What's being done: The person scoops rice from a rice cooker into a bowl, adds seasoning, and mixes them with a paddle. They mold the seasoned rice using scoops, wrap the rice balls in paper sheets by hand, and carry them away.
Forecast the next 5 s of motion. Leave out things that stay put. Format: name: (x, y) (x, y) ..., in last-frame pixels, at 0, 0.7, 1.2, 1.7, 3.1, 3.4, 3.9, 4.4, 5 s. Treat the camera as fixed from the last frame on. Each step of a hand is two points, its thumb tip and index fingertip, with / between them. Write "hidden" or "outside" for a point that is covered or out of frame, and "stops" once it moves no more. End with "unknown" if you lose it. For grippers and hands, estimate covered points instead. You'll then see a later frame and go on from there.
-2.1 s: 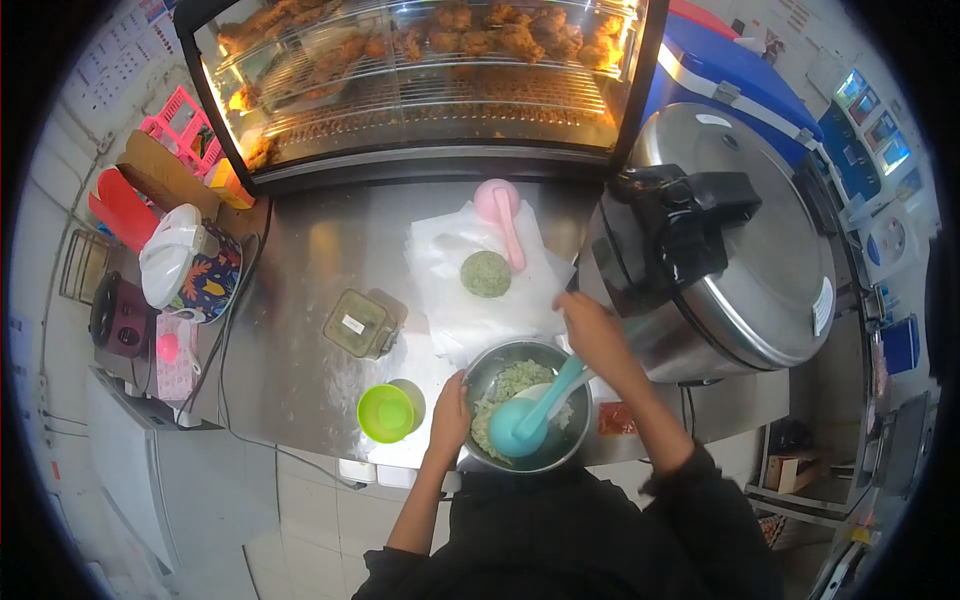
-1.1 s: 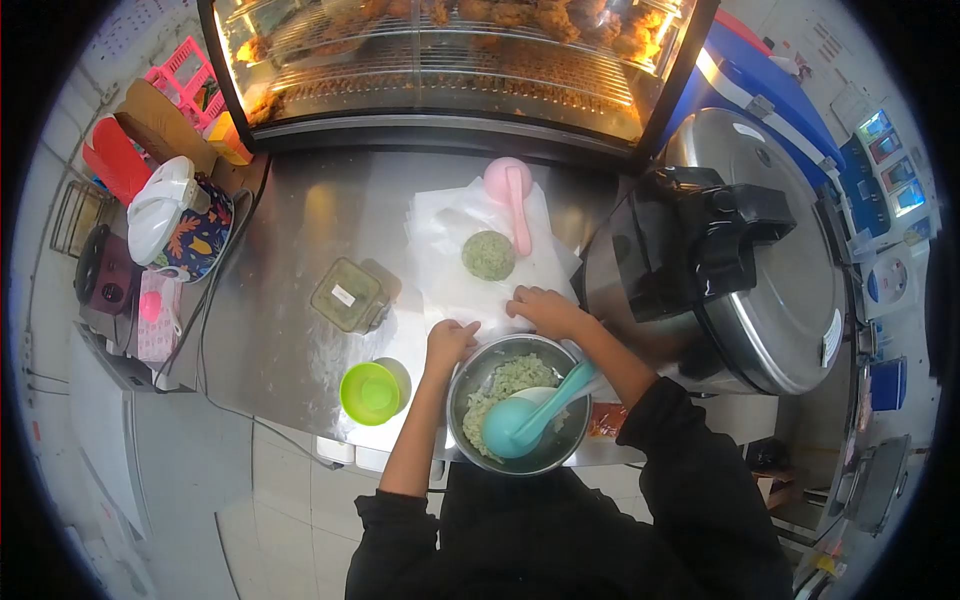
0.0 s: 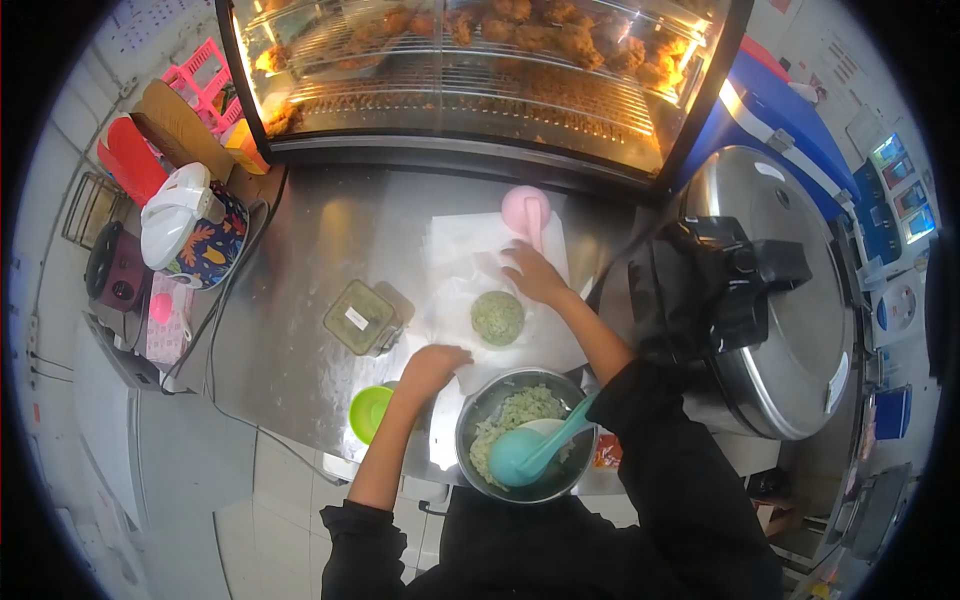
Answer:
green rice ball with paper wrapper: (497, 316) (481, 330) (481, 327) (479, 324) (482, 339) (480, 334) (482, 331) (480, 335) (502, 319)
left hand: (452, 370)/(471, 358) (423, 338)/(421, 349) (430, 336)/(418, 329) (496, 361)/(482, 321) (461, 371)/(453, 344) (454, 349)/(452, 344) (454, 334)/(467, 304) (475, 369)/(455, 333) (492, 349)/(458, 302)
right hand: (500, 270)/(497, 258) (538, 352)/(532, 337) (534, 326)/(544, 324) (471, 292)/(467, 266) (511, 363)/(514, 344) (516, 340)/(512, 328) (509, 316)/(505, 310) (498, 345)/(499, 314) (523, 302)/(515, 271)

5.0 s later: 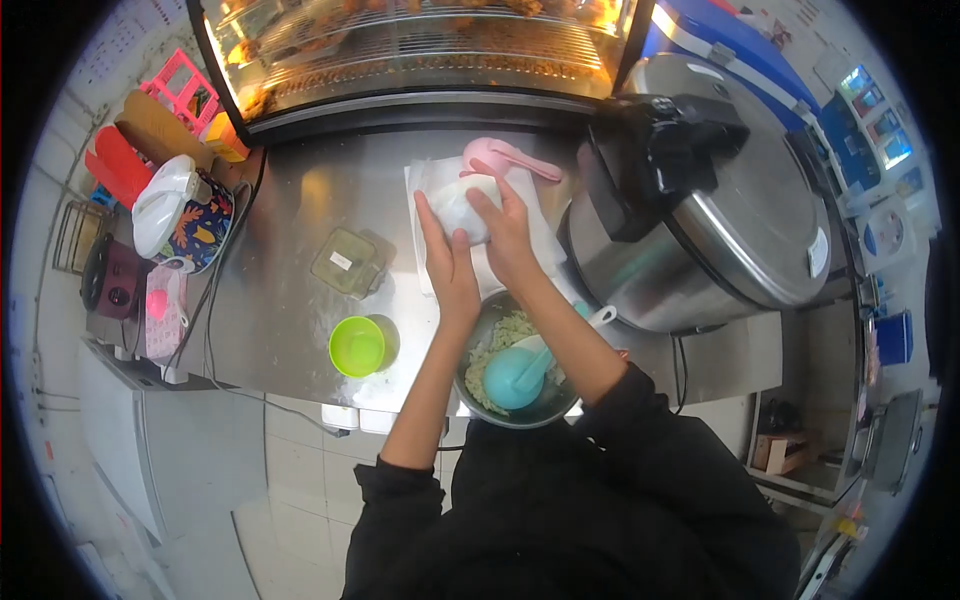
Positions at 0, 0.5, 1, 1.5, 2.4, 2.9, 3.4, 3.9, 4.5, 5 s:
steel mixing bowl: (518, 364) (518, 364) (518, 364) (518, 364) (520, 358) (522, 356) (534, 351) (538, 358) (518, 357) (518, 357)
teal scoop: (514, 376) (514, 376) (514, 376) (525, 314) (527, 325) (508, 388) (565, 356) (522, 397) (571, 336) (546, 329)
white rice paddle: (535, 346) (535, 346) (535, 346) (528, 364) (472, 334) (475, 333) (487, 333) (481, 342) (505, 370) (513, 364)
green rice ball with paper wrapper: (463, 208) (640, 389) (656, 370) stops
left hand: (455, 228)/(422, 196) (654, 395)/(618, 336) (457, 382)/(426, 357) (500, 368)/(500, 355) (471, 328)/(466, 309) (468, 328)/(462, 316) (487, 335)/(487, 321) (476, 340)/(473, 329) (499, 365)/(495, 343) (545, 384)/(552, 387)
right hand: (478, 186)/(471, 169) (657, 375)/(660, 358) (660, 354)/(678, 347) (571, 346)/(572, 330) (554, 320)/(563, 326) (518, 390)/(531, 376) (580, 343)/(597, 346) (536, 367)/(549, 374) (574, 349)/(570, 364) (544, 342)/(524, 344)

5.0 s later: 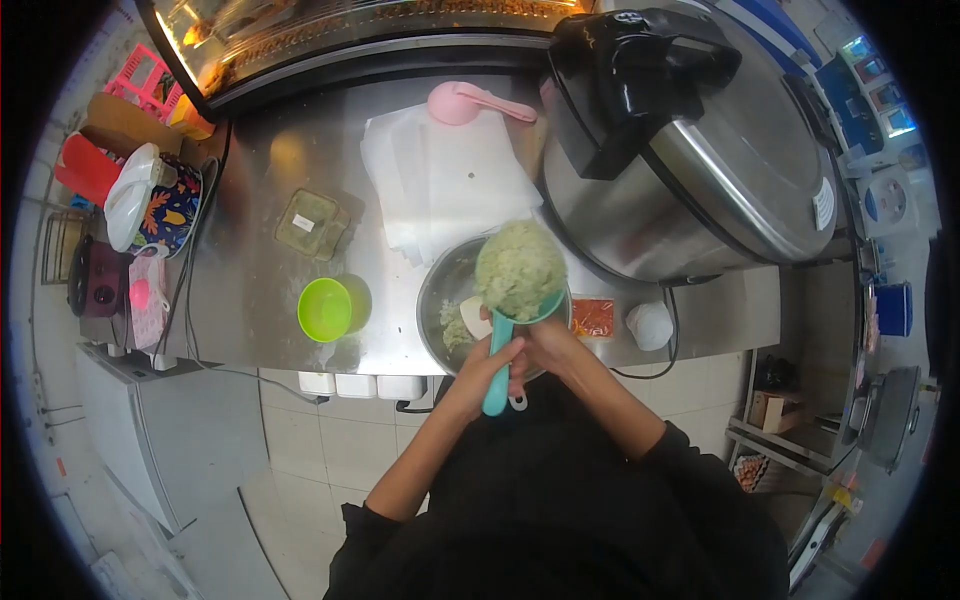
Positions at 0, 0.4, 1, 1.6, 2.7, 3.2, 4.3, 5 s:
teal scoop: (521, 279) (483, 304) (480, 338) (494, 322) (481, 322) (483, 317) (481, 335) (418, 310)
white rice paddle: (478, 319) (511, 342) (519, 291) (516, 329) (492, 327) (492, 310) (497, 297) (503, 316)
left hand: (514, 341)/(523, 343) (483, 369)/(475, 378) (469, 401)/(463, 405) (489, 390)/(480, 388) (480, 390)/(470, 389) (483, 379)/(476, 376) (461, 393)/(453, 390) (418, 378)/(422, 376)
right hand: (511, 294)/(492, 297) (524, 367)/(532, 353) (553, 332)/(563, 322) (548, 361)/(557, 364) (521, 353)/(535, 361) (520, 338)/(527, 351) (529, 328)/(540, 345) (539, 329)/(559, 315)

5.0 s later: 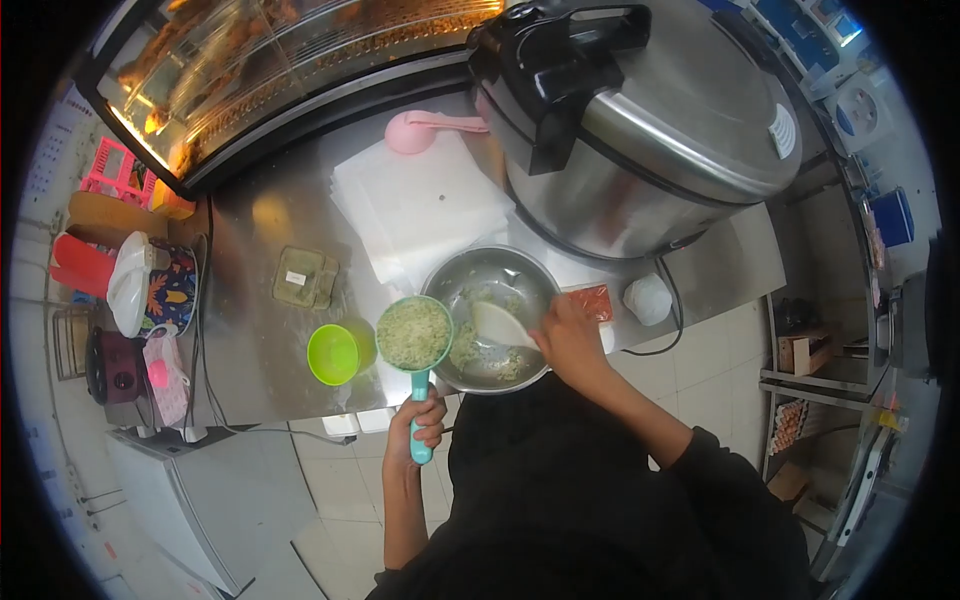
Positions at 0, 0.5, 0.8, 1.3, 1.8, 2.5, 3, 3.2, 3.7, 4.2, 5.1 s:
steel mixing bowl: (490, 319) (627, 334) (749, 286) (727, 260) stops
teal scoop: (415, 336) (405, 304) (447, 295) (478, 272) (455, 205) (401, 197) (388, 198) (519, 302) (730, 251) (717, 252) (717, 252)
white rice paddle: (499, 324) (727, 280) stops
green rice ball with paper wrapper: hidden hidden hidden hidden hidden hidden hidden (408, 199) (414, 227) (429, 278) (424, 281)
stack of white paper sheets: (420, 204) (420, 204) (420, 204) (420, 204) (420, 204) (420, 204) (420, 204) (418, 199) (426, 224) (444, 272) (437, 269)
left hand: (427, 400)/(430, 397) (419, 380)/(419, 374) (457, 369)/(457, 364) (494, 347)/(495, 345) (449, 251)/(450, 240) (404, 243)/(359, 219) (400, 260)/(344, 254) (409, 260)/(371, 261) (409, 284)/(397, 282) (416, 371)/(400, 375) (416, 367)/(407, 367)
right hand: (532, 329)/(549, 311) (699, 341)/(690, 337) (765, 337)/(758, 340) (671, 297)/(664, 281) (463, 202)/(453, 218) (399, 208)/(408, 182) (402, 215)/(417, 191) (557, 330)/(552, 307) (745, 256)/(762, 249) (482, 356)/(471, 332) (429, 351)/(434, 335)

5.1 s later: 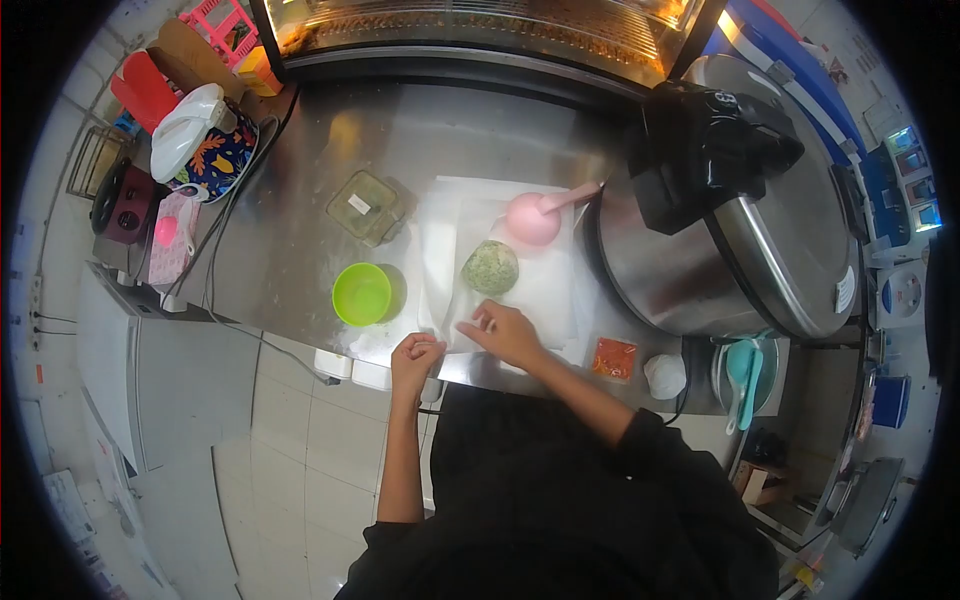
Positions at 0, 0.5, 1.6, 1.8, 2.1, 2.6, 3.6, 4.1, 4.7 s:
green rice ball with paper wrapper: (490, 268) (494, 267) (493, 300) (489, 300) (490, 299) (487, 292) (483, 292) (493, 305) (497, 303)
left hand: (442, 344)/(433, 340) (459, 329)/(448, 294) (454, 358)/(475, 351) (435, 350)/(448, 332) (440, 350)/(448, 337) (456, 312)/(435, 301) (538, 326)/(491, 294) (486, 354)/(477, 322) (462, 297)/(461, 268)
right hand: (465, 335)/(475, 323) (461, 334)/(465, 309) (542, 378)/(533, 354) (550, 376)/(537, 345) (562, 350)/(550, 340) (533, 261)/(533, 257) (474, 256)/(461, 244) (497, 332)/(482, 303) (499, 334)/(489, 300)

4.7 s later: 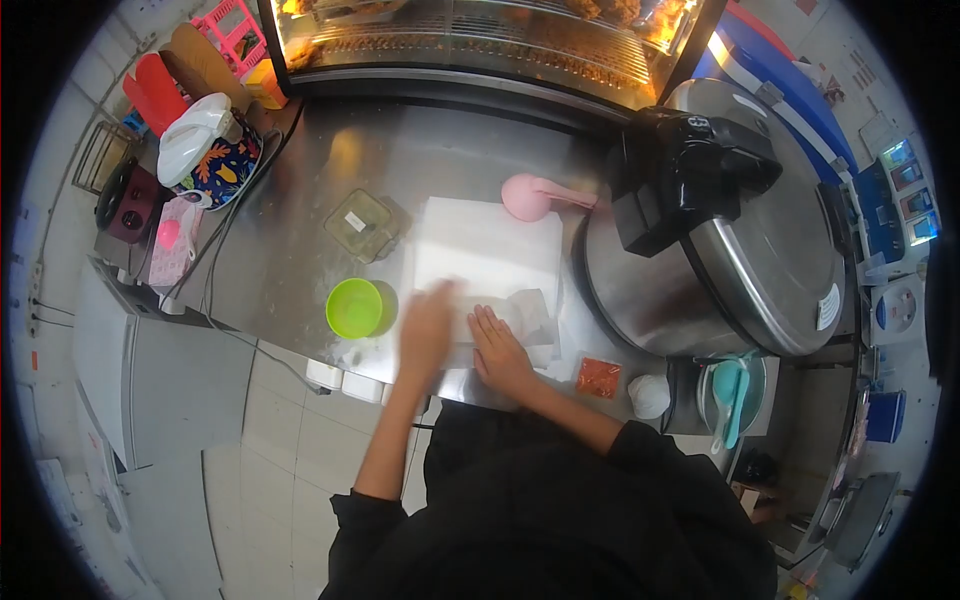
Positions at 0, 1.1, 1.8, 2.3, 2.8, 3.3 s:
pink scoop: (528, 196) (528, 196) (528, 196) (528, 196) (452, 232) (501, 269)
green rice ball with paper wrapper: (482, 321) (481, 313) (478, 306) (455, 300) (458, 309) (487, 343)
left hand: (448, 314)/(448, 286) (459, 303)/(479, 285) (488, 337)/(459, 304) (467, 295)/(458, 286) (472, 318)/(460, 299) (499, 362)/(485, 316)
right hand: (484, 351)/(475, 318) (503, 296)/(502, 291) (482, 304)/(496, 278) (502, 241)/(497, 219) (480, 249)/(483, 230) (659, 394)/(678, 398)

